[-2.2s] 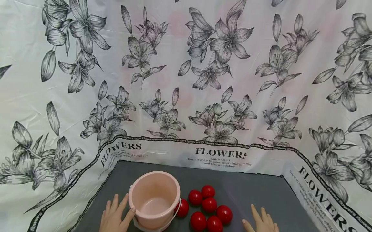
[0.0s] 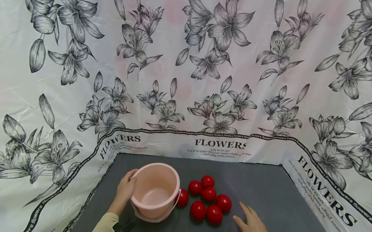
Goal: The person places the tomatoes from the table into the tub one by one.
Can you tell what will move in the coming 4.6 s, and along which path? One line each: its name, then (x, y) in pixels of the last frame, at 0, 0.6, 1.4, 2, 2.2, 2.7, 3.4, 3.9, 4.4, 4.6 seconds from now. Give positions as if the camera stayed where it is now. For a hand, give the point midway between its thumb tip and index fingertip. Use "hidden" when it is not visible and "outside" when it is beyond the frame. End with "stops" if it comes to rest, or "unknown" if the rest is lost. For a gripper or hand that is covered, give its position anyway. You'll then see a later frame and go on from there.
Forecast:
red tomato: (224, 203) (224, 203) (223, 202) (223, 202) (225, 201) (214, 177) (157, 174) (152, 190) (155, 200) (155, 201)
right hand: (239, 210) (234, 194) (225, 195) (225, 196) (226, 194) (216, 170) (158, 168) (151, 185) (155, 199) (155, 203)

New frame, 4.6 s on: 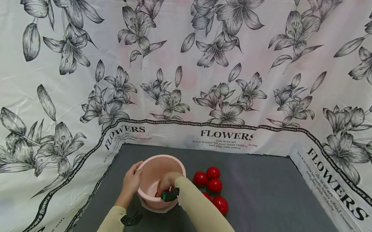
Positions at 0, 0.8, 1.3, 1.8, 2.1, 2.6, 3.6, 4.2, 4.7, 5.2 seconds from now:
red tomato: (220, 206) (220, 206) (220, 206) (220, 206) (220, 206) (220, 206) (219, 204) (222, 203) (223, 187) (203, 160)
right hand: (161, 195) (159, 190) (185, 162) (219, 175) (222, 184) (221, 194) (219, 196) (221, 195) (221, 179) (203, 153)

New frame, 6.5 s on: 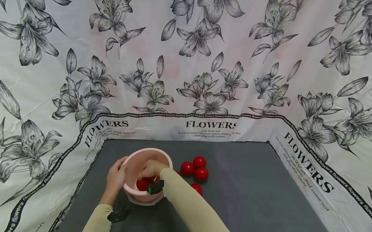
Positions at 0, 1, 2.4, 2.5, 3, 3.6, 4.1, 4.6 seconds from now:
right hand: (144, 177) (142, 181) (209, 156) (208, 158) (204, 166) (201, 173) stops

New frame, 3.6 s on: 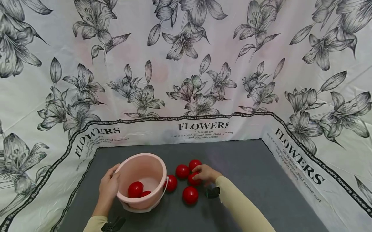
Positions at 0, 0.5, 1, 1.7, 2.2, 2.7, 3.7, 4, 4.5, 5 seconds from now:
red tomato: (195, 179) (195, 179) (196, 180) (196, 160) (173, 149) (146, 169) (147, 187) (148, 186) (149, 184) (151, 182)
right hand: (196, 175) (196, 175) (198, 176) (196, 156) (172, 147) (146, 167) (144, 192) (142, 192) (143, 185) (157, 159)

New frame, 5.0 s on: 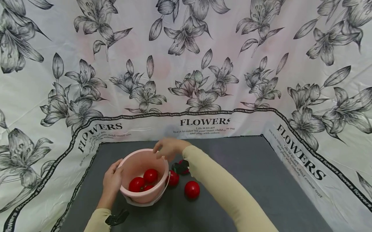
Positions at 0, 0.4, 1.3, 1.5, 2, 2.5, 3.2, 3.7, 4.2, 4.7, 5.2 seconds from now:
red tomato: (192, 189) (192, 189) (192, 189) (192, 189) (192, 189) (192, 191) (191, 191) (193, 185) (194, 156) (168, 150) (149, 168)
right hand: (159, 155) (189, 142) (208, 164) (204, 172) (195, 181) (189, 184) (190, 184) (191, 177) (190, 149) (165, 143) (146, 162)

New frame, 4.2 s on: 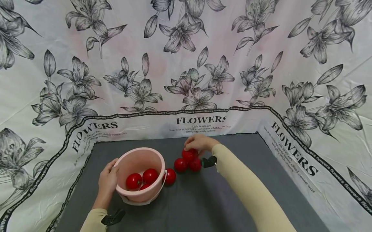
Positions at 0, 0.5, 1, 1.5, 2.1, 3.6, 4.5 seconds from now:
red tomato: (190, 154) (165, 149) (146, 167) (141, 182) (140, 184) (135, 186) (135, 186)
right hand: (187, 148) (162, 142) (143, 161) (139, 179) (138, 183) (203, 139) (209, 156)

